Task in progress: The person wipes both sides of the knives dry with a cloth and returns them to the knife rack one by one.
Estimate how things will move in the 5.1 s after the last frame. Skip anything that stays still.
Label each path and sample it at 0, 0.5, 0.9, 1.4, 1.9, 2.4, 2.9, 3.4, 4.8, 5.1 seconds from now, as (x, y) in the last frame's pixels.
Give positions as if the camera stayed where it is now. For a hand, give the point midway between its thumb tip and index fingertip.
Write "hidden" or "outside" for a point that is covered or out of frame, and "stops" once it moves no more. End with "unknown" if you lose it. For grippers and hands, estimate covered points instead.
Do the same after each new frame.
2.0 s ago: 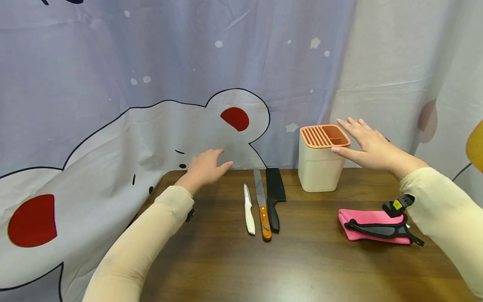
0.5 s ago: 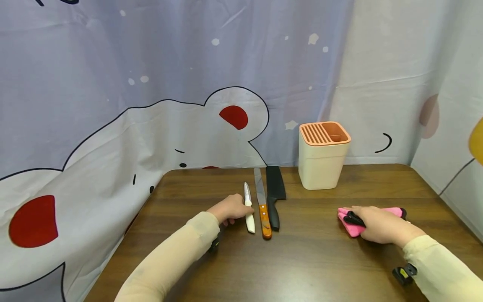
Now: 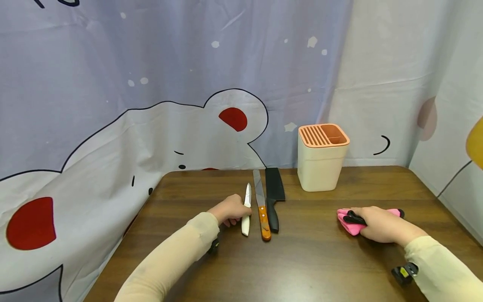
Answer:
small white-handled knife: (247, 210) (244, 209) (242, 208) (249, 202) (272, 198) (280, 199) (288, 208) stops
pink cloth with black clamp: (367, 220) (367, 218) (369, 212) (350, 197) (321, 179) (296, 171) (293, 174) (287, 181) (289, 186) (297, 177)
left hand: (245, 213) (244, 214) (245, 210) (253, 203) (274, 199) (282, 197) (289, 211) (289, 210) (294, 217) (294, 217)
right hand: (352, 220) (354, 218) (356, 204) (343, 187) (319, 173) (296, 168) (295, 169) (286, 178) (290, 182) (298, 173)

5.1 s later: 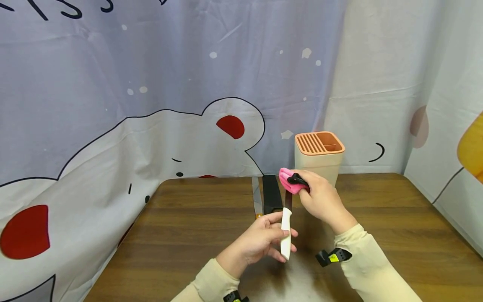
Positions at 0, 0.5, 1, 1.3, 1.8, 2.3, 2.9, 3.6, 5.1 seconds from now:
pink cloth with black clamp: (294, 182) (285, 189) (282, 201) (281, 199) (299, 178) (285, 191) (294, 182) (286, 201) (294, 183)
left hand: (291, 223) (290, 221) (282, 214) (284, 215) (289, 219) (286, 217) (289, 219) (284, 213) (292, 223)
right hand: (294, 179) (286, 186) (283, 197) (281, 195) (299, 177) (286, 189) (294, 179) (286, 197) (294, 179)

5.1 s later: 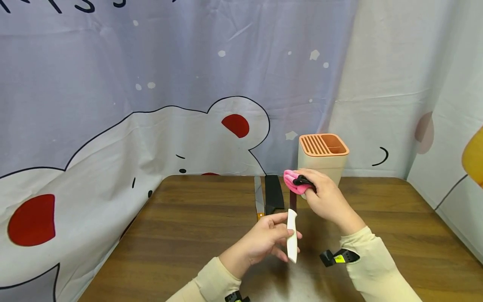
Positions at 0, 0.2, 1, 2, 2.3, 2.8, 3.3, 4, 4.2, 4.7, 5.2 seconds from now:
small white-handled knife: (291, 216) (287, 215) (289, 215) (272, 205) (268, 204) (267, 198) (272, 208) (267, 199) (267, 198) (270, 206) (267, 199)
pink cloth with black clamp: (298, 183) (291, 195) (299, 183) (284, 199) (279, 202) (283, 215) (280, 201) (280, 219) (282, 217) (278, 202) (281, 221)
left hand: (295, 223) (292, 221) (293, 221) (274, 200) (270, 198) (269, 198) (273, 201) (269, 200) stops
right hand: (298, 180) (292, 191) (298, 179) (284, 192) (279, 196) (282, 208) (280, 195) (278, 213) (281, 210) (279, 196) (278, 215)

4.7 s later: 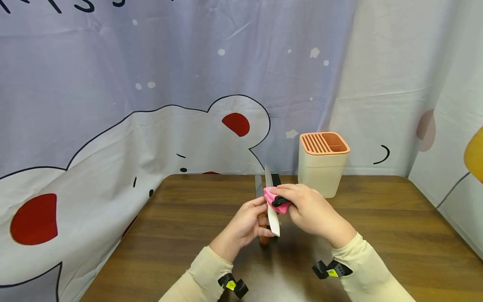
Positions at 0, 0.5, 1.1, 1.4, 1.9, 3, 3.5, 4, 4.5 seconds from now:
small white-handled knife: (270, 205) (267, 197) (273, 208) (269, 196) (268, 199) (266, 198) (264, 197) (265, 202) (281, 210)
pink cloth with black clamp: (278, 200) (281, 220) (280, 201) (279, 209) (283, 223) (278, 223) (286, 223) (297, 213) (301, 188)
left hand: (272, 199) (269, 198) (273, 200) (271, 200) (269, 199) (266, 198) (266, 199) (272, 206) (285, 218)
right hand: (279, 195) (279, 214) (281, 196) (279, 203) (283, 216) (278, 217) (285, 217) (290, 205) (297, 177)

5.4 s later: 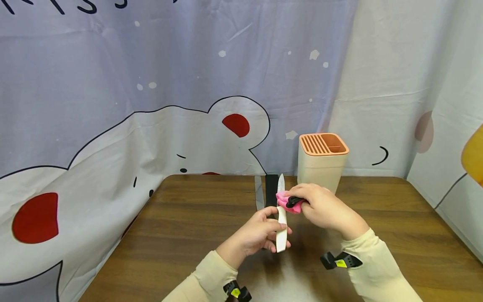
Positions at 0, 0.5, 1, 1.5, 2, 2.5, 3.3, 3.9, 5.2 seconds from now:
small white-handled knife: (281, 211) (286, 215) (284, 213) (285, 214) (287, 214) (282, 213) (285, 212) (288, 214) (293, 219)
pink cloth with black clamp: (291, 202) (300, 181) (291, 198) (297, 192) (294, 189) (289, 204) (291, 197) (303, 191) (303, 178)
left hand: (286, 220) (288, 223) (287, 221) (288, 221) (288, 222) (286, 218) (287, 219) (290, 223) (294, 227)
right hand: (289, 197) (300, 178) (290, 194) (296, 186) (292, 184) (288, 198) (289, 191) (299, 182) (304, 176)

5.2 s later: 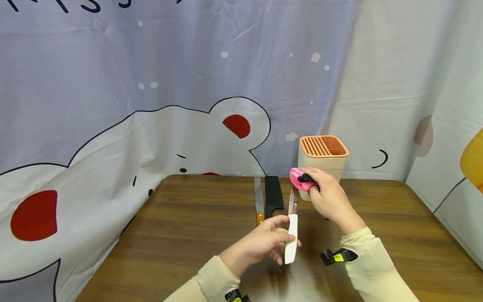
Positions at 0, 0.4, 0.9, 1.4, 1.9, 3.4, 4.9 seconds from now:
small white-handled knife: (293, 220) (291, 219) (291, 219) (286, 214) (286, 214) (276, 211) (273, 204)
pink cloth with black clamp: (303, 180) (297, 188) (303, 179) (291, 198) (295, 193) (284, 201) (287, 201)
left hand: (294, 228) (293, 228) (293, 228) (289, 222) (288, 222) (280, 207) (275, 203)
right hand: (304, 177) (296, 184) (304, 176) (290, 193) (295, 187) (283, 194) (287, 196)

